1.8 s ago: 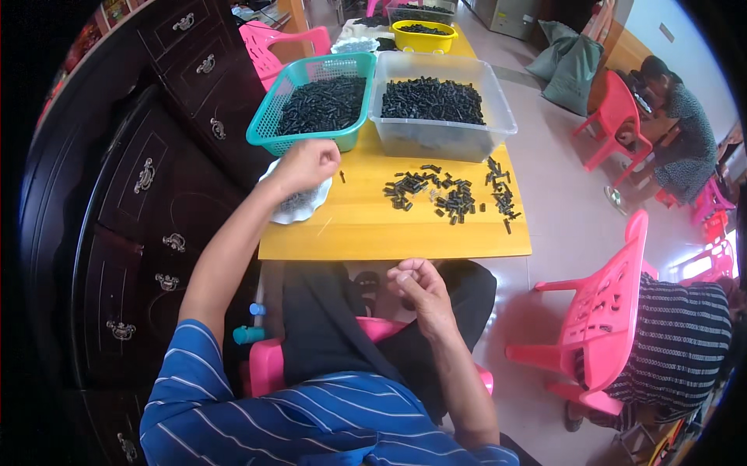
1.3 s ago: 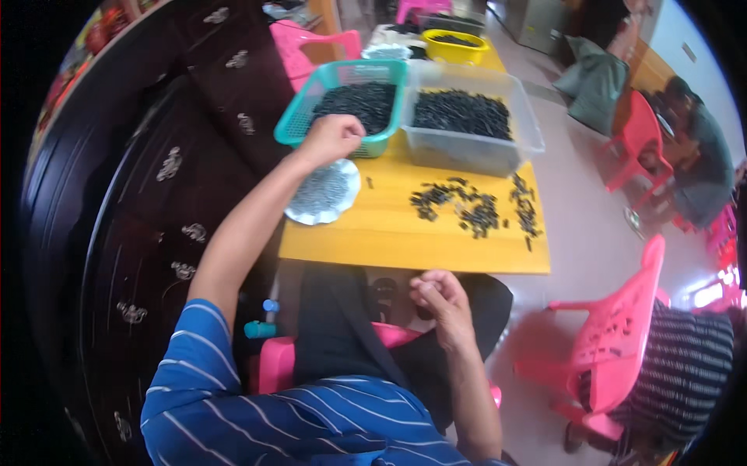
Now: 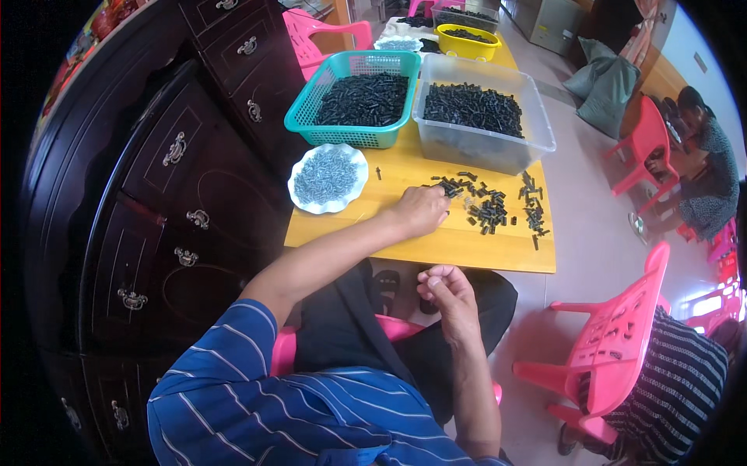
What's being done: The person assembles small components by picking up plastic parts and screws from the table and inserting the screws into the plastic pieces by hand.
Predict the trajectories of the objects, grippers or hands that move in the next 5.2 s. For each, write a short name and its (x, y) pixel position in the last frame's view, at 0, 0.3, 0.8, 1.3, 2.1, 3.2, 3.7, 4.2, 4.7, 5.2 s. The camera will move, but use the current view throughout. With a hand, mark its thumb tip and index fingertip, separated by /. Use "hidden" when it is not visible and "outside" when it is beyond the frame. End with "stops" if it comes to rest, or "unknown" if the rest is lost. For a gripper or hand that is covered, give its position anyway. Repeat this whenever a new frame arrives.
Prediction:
small black plastic piece: (446, 213) (458, 250) (460, 267) hidden hidden hidden hidden hidden hidden hidden
left hand: (445, 212)/(439, 208) (451, 251)/(447, 245) (422, 233)/(423, 217) (403, 212)/(402, 210) (416, 210)/(418, 197) (450, 202)/(449, 201) (456, 235)/(457, 228) (456, 244)/(452, 237) (450, 254)/(447, 243) (451, 249)/(449, 240)
right hand: (431, 274)/(432, 271) (458, 263)/(458, 260) (474, 261)/(467, 263) (463, 261)/(461, 263) (457, 263)/(456, 262) (458, 265)/(456, 265) (456, 262)/(455, 263) (461, 261)/(460, 262) (477, 261)/(471, 261) (475, 264)/(468, 261)

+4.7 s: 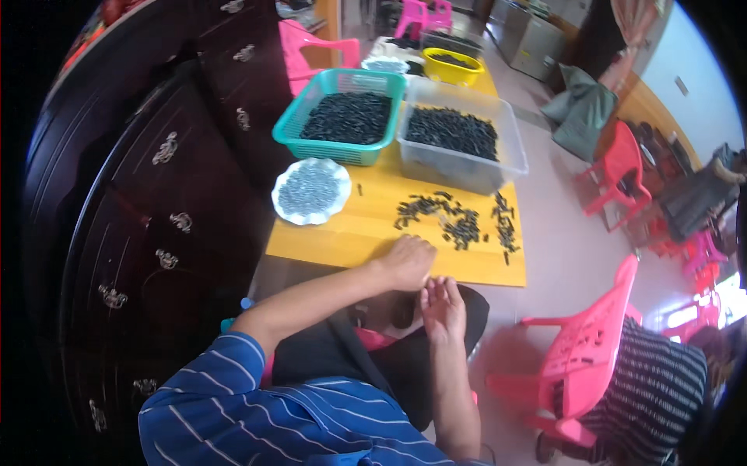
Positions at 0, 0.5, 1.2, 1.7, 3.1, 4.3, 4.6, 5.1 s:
left hand: (428, 270)/(425, 260) (428, 265)/(427, 257) (428, 278)/(426, 274) (425, 276)/(425, 271) (411, 276)/(418, 274) (406, 269)/(410, 266) (407, 275)/(409, 272) (403, 278)/(408, 274)
right hand: (453, 276)/(447, 277) (451, 279)/(445, 277) (437, 283)/(434, 285) (436, 279)/(432, 280) (418, 283)/(419, 277) (420, 282)/(420, 277) (419, 283)/(418, 279) (416, 286)/(414, 282)

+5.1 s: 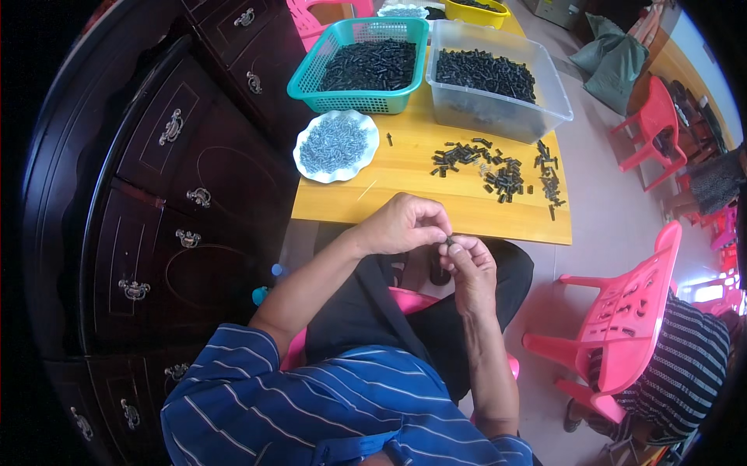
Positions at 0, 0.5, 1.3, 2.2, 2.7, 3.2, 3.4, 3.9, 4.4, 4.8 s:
left hand: (441, 234)/(446, 230) (439, 234)/(444, 231) (438, 237)/(441, 233) (444, 248)/(458, 217) (450, 247)/(455, 231) (455, 250)/(456, 235) (453, 248)/(458, 234) (453, 249)/(459, 236) (451, 250)/(459, 234) (437, 253)/(442, 245)
right hand: (455, 243)/(452, 238) (453, 243)/(452, 240) (448, 244)/(448, 241) (460, 241)/(453, 235) (466, 239)/(453, 235) (466, 239)/(450, 233) (467, 239)/(451, 232) (471, 239)/(453, 233) (462, 241)/(448, 234) (450, 246)/(431, 256)

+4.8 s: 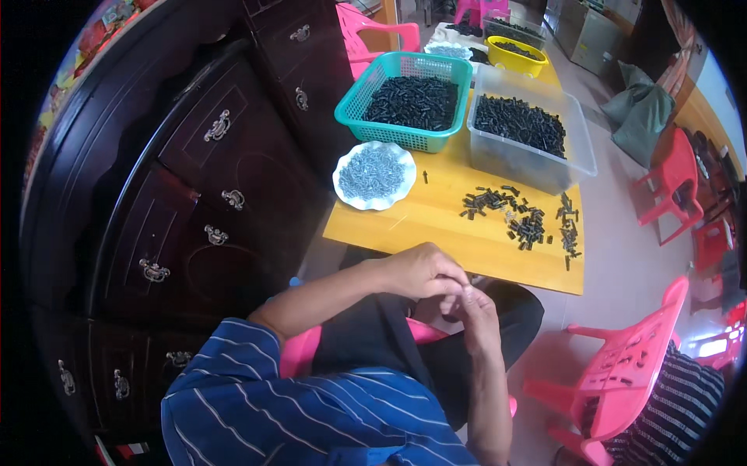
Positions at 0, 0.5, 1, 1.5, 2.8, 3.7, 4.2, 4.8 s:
small black plastic piece: hidden (469, 215) (469, 215) hidden (478, 279) stops
left hand: (455, 289)/(461, 283) (432, 163)/(437, 147) (472, 218)/(465, 210) (470, 217)/(463, 214) (501, 206)/(495, 205) (508, 208)/(502, 206) (503, 208)/(497, 208) (500, 204)/(498, 205)
right hand: (468, 284)/(449, 291) (445, 293)/(436, 300) (445, 294)/(436, 299) (446, 293)/(437, 297) (492, 278)/(491, 274) stops

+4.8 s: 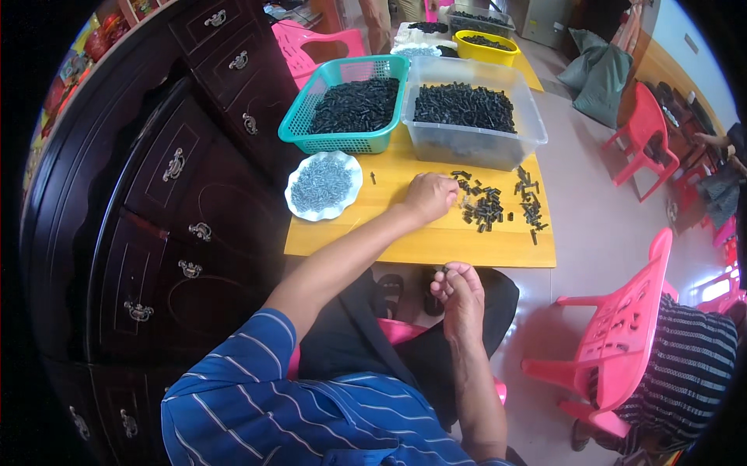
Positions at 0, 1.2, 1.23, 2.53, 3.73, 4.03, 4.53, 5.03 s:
left hand: (454, 191)/(453, 193) (433, 250)/(436, 247) (434, 250)/(437, 247) (407, 212)/(405, 197) (412, 192)/(409, 191) (408, 192)/(408, 189) (440, 223)/(438, 216) (429, 228)/(429, 226)
right hand: (453, 268)/(450, 263) (452, 268)/(449, 262) (451, 268)/(449, 262) (431, 275)/(426, 269) (435, 269)/(432, 264) (444, 275)/(441, 271) unknown

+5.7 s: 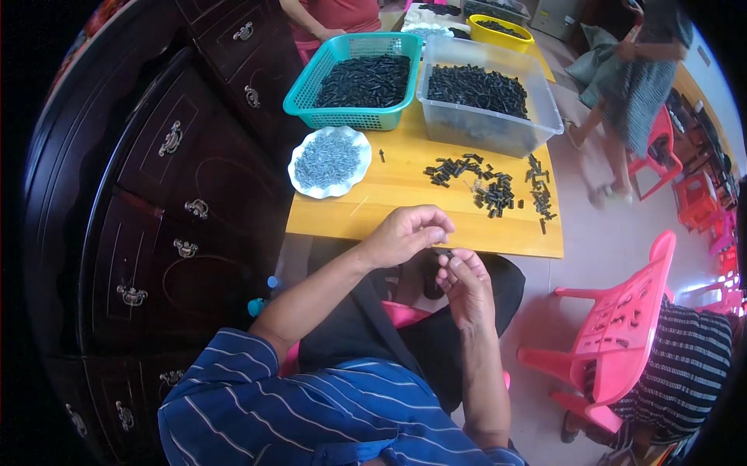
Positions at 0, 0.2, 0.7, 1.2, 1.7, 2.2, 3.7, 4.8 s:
left hand: (443, 230)/(452, 227) (440, 228)/(448, 226) (445, 235)/(449, 232) (444, 240)/(449, 236) (440, 247)/(446, 244) (441, 246)/(452, 239) (447, 259)/(457, 241) (448, 265)/(457, 249)

